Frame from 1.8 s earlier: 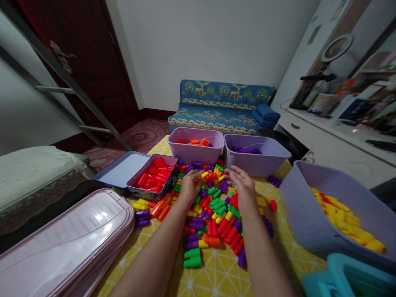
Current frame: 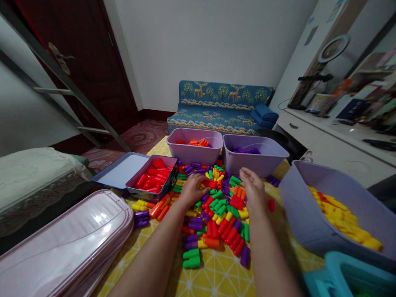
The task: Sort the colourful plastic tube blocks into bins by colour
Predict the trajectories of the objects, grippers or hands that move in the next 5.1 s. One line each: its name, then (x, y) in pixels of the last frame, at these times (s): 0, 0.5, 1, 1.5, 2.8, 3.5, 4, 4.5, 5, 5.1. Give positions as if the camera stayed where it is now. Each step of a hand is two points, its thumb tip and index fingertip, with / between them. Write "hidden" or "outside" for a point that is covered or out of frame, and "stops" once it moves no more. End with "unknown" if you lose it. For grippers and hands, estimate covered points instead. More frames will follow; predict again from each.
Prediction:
left hand: (210, 189)/(210, 182) (207, 179)/(198, 164) (215, 179)/(208, 167) (214, 188)/(214, 175) (211, 180)/(211, 175) (215, 183)/(210, 187) (213, 189)/(212, 183) (216, 187)/(215, 175) (214, 184)/(214, 173) (212, 181)/(212, 171)
right hand: (242, 173)/(243, 168) (220, 181)/(223, 175) (216, 189)/(225, 171) (221, 187)/(220, 175) (218, 182)/(221, 173) (225, 186)/(223, 176) (219, 188)/(218, 182) (221, 182)/(219, 180) (217, 183)/(213, 177) (219, 180)/(216, 175)

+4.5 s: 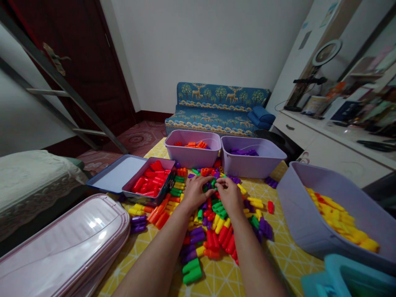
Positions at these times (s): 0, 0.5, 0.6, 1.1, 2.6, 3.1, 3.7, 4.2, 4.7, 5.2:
green tube block: (212, 183) (208, 181) (207, 179) (207, 179) (220, 176) hidden hidden hidden hidden hidden
green double tube block: (192, 271) (192, 271) (192, 271) (192, 271) (192, 271) (192, 271) (192, 271) (192, 271) (192, 271) (212, 253)
left hand: (214, 190)/(214, 178) (213, 187)/(212, 175) (210, 183)/(210, 173) (208, 182)/(209, 177) (217, 178)/(221, 173) unknown

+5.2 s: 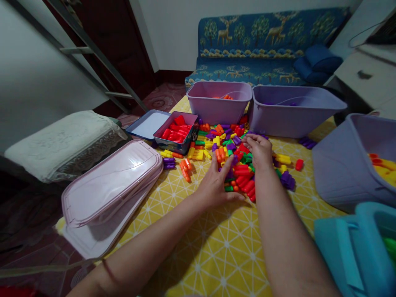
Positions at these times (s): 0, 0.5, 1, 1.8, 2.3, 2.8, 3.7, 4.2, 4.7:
green triple tube block: hidden hidden hidden hidden (245, 153) (245, 134) (330, 111) hidden hidden
green double tube block: (230, 189) (227, 199) stops
orange double tube block: (185, 171) (185, 171) (195, 181) (242, 204) stops
left hand: (244, 201)/(235, 158) (180, 160)/(169, 152) (193, 181)/(188, 163) (230, 132)/(229, 128) (223, 129)/(225, 127) (241, 149)/(239, 129) (240, 147)/(239, 141) (238, 146)/(238, 141) (235, 145)/(228, 134)
right hand: (246, 138)/(247, 136) (246, 138)/(247, 135) (246, 138)/(247, 135) (246, 137)/(245, 136) (250, 153)/(246, 147) (242, 138)/(242, 135) (319, 115)/(324, 112) (383, 123)/(389, 109) (254, 142)/(261, 138)

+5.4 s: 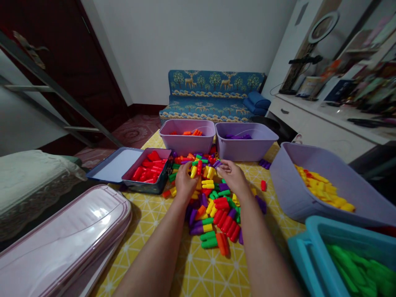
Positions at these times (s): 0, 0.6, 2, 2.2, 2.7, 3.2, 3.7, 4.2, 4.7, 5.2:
green tube block: hidden hidden (203, 168) (205, 169) (207, 170) (222, 157) hidden hidden hidden hidden
yellow tube block: hidden hidden hidden hidden hidden hidden hidden (220, 173) (211, 171) (278, 151)
left hand: (197, 173)/(194, 163) (198, 170)/(194, 164) (201, 169)/(204, 165) (202, 169)/(205, 165) (203, 169)/(206, 168) (203, 169)/(206, 165) (203, 169)/(205, 168) (206, 175)/(199, 163) (203, 170)/(201, 166) (204, 175)/(202, 164)
right hand: (217, 169)/(219, 162) (206, 185)/(208, 174) (204, 172)/(205, 166) (204, 173)/(203, 170) (204, 173)/(204, 173) (225, 158)/(227, 159) (323, 173)/(327, 152) (215, 175)/(219, 167) (210, 173)/(209, 166) (282, 153)/(275, 154)

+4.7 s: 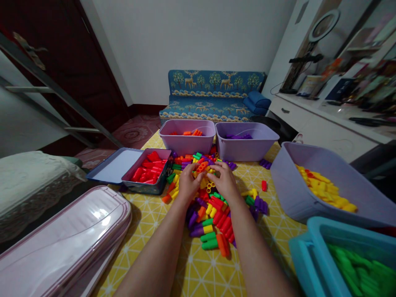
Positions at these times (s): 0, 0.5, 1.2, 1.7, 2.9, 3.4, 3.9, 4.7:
yellow tube block: (212, 171) (278, 151) hidden hidden hidden hidden hidden hidden
left hand: (203, 171)/(201, 166) (204, 176)/(202, 164) (205, 172)/(202, 165) (209, 178)/(205, 166) (206, 179)/(209, 170) (208, 175)/(205, 173) (208, 176)/(208, 170) (215, 169)/(224, 161)
right hand: (210, 173)/(209, 167) (283, 153)/(275, 154) (225, 169)/(230, 161) (226, 172)/(226, 163) (217, 179)/(215, 169) (220, 181)/(221, 171) (216, 176)/(218, 171) (218, 164)/(215, 166)

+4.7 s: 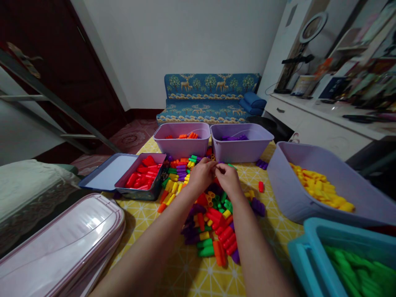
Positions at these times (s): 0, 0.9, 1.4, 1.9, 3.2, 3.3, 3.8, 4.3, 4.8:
green triple tube block: hidden hidden hidden hidden (228, 168) (226, 171) (220, 174) (210, 172) (208, 171)
left hand: (210, 172)/(219, 164) (212, 164)/(218, 157) (201, 182)/(201, 174) (198, 181)/(199, 173) (201, 173)/(202, 160) (202, 173)/(203, 164) (208, 178)/(208, 171) (205, 176)/(209, 166) (203, 172)/(207, 167)
right hand: (213, 167)/(210, 169) (224, 156)/(221, 156) (208, 181)/(207, 175) (213, 200)/(206, 180) (224, 175)/(226, 163) (224, 175)/(224, 166) (218, 177)/(219, 169) (212, 176)/(208, 170) (210, 173)/(206, 169)

